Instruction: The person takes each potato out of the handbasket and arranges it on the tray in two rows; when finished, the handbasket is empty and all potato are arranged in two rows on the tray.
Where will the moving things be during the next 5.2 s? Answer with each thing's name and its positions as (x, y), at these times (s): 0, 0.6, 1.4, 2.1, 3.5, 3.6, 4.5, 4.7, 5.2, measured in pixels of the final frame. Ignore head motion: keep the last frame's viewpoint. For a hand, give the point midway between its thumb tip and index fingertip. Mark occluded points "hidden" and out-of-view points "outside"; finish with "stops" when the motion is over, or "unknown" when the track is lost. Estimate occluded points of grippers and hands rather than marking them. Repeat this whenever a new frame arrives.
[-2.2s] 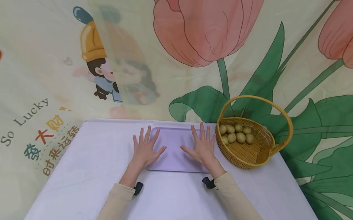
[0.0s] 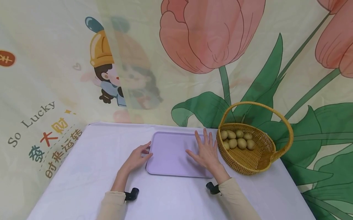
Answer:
small yellow potato: (226, 145) (226, 145) (226, 145) (226, 145) (225, 135) (224, 134) (189, 137) (183, 138) (175, 141)
right hand: (191, 141) (194, 138) (226, 131) (226, 143) (227, 135) (226, 134) (190, 137) (183, 139) (175, 141)

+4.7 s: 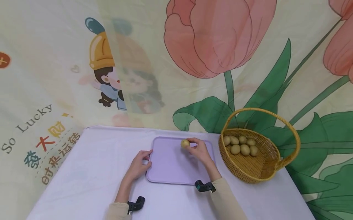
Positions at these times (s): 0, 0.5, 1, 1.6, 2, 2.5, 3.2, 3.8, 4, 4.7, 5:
small yellow potato: (185, 144) (176, 147) (172, 145) (171, 144) (169, 145) (168, 145) (165, 147) stops
right hand: (185, 144) (176, 146) (172, 145) (170, 144) (167, 145) (166, 145) (164, 146) (165, 145) (166, 145) (182, 137) (203, 130)

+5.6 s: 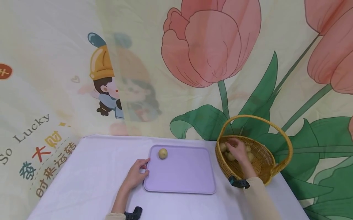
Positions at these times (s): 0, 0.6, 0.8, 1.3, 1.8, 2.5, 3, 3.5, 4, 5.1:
small yellow potato: (223, 147) (223, 147) (222, 148) (223, 149) (225, 146) (217, 141) (194, 145) (177, 152) (173, 153) (175, 155)
right hand: (227, 142) (224, 146) (224, 147) (224, 148) (229, 146) (219, 140) (197, 144) (179, 151) (175, 152) (176, 153)

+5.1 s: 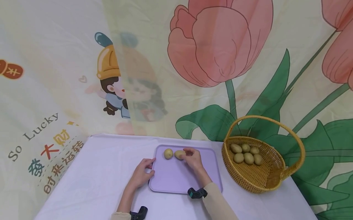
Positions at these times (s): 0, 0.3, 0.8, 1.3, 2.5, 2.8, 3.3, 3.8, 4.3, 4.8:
right hand: (181, 154) (180, 153) (181, 153) (181, 153) (183, 153) (187, 152) (203, 147) (227, 143) (237, 154) (238, 158)

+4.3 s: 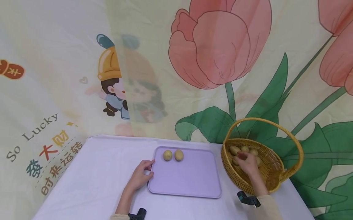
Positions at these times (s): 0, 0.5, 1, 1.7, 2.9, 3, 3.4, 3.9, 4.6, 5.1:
small yellow potato: (236, 160) (236, 160) (234, 161) (235, 160) (226, 149) (223, 149) (210, 149) (194, 153) (188, 155) (188, 155)
right hand: (237, 156) (237, 160) (235, 160) (236, 158) (227, 148) (224, 148) (210, 149) (195, 153) (188, 155) (187, 156)

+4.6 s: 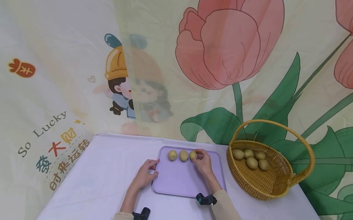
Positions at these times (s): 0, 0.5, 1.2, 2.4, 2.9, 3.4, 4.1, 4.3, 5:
right hand: (193, 156) (192, 156) (196, 153) (237, 143) (240, 149) (240, 150) (237, 152) stops

